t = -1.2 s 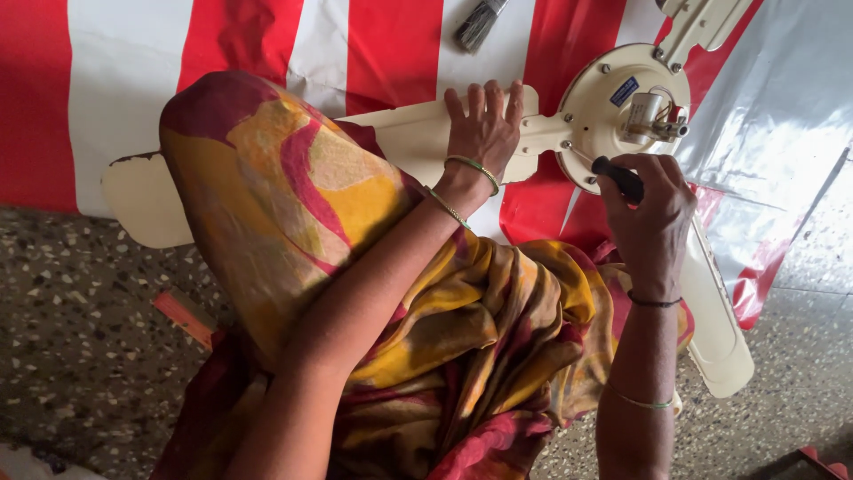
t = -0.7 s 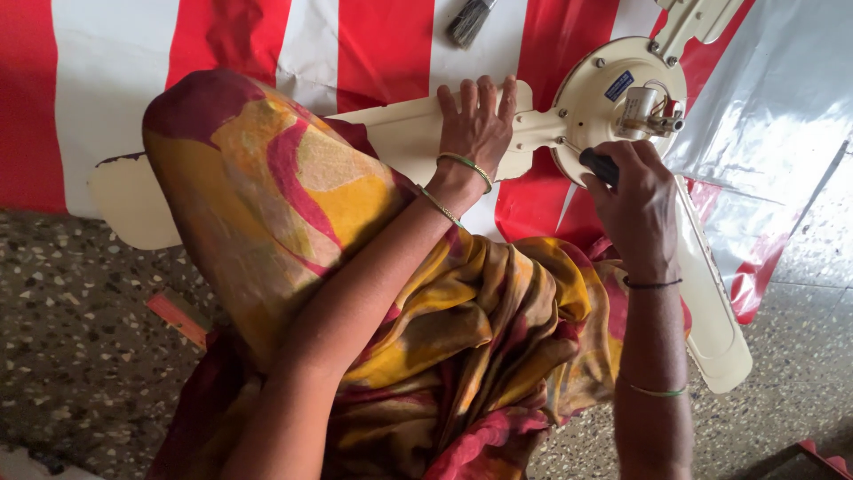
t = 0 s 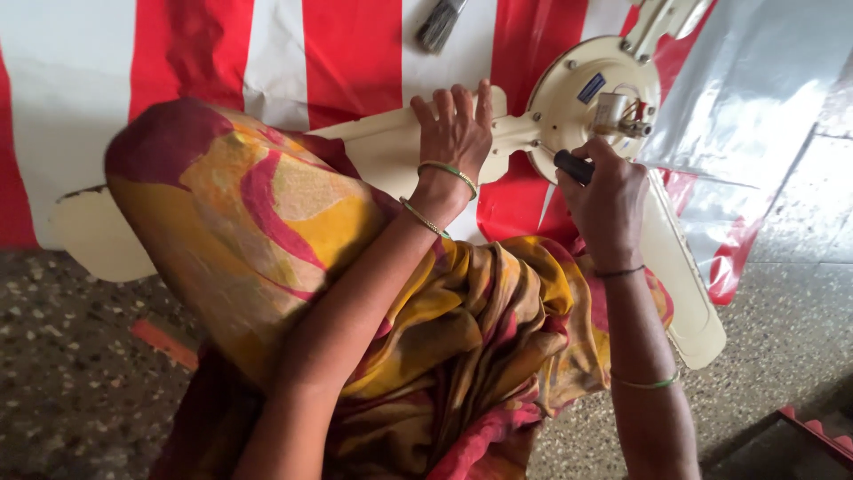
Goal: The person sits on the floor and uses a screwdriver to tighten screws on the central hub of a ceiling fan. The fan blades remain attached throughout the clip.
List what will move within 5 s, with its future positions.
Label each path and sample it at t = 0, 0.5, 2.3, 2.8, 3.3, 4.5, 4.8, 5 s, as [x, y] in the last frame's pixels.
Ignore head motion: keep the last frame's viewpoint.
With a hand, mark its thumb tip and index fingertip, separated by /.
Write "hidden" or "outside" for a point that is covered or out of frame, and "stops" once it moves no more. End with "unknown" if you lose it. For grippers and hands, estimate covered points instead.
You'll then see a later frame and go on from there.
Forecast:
black-handled screwdriver: [566, 161] [581, 146] hidden [542, 148] [548, 163] [698, 293] [713, 291] [710, 287]
left hand: [462, 138]/[481, 76] [468, 130]/[482, 80] [460, 161]/[456, 113] [458, 137]/[440, 65] unknown
right hand: [562, 172]/[578, 157] [578, 154]/[593, 137] unknown

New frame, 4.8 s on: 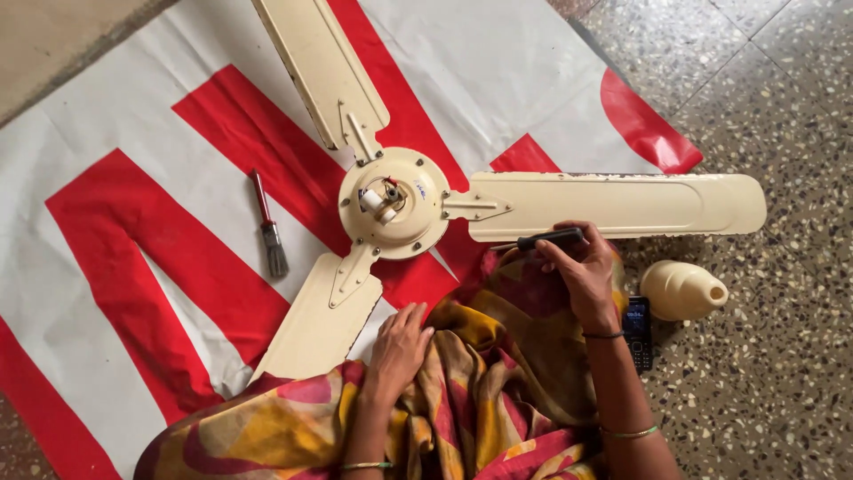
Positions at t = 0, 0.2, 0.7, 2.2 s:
black-handled screwdriver: [537, 241] [552, 231] [450, 138] [480, 259]
left hand: [429, 329]/[419, 302] [404, 320]/[395, 290] [369, 292]/[339, 249] [375, 287]/[347, 240]
right hand: [543, 242]/[557, 225] [563, 228]/[582, 208] [456, 142]/[463, 114] [490, 259]/[491, 251]

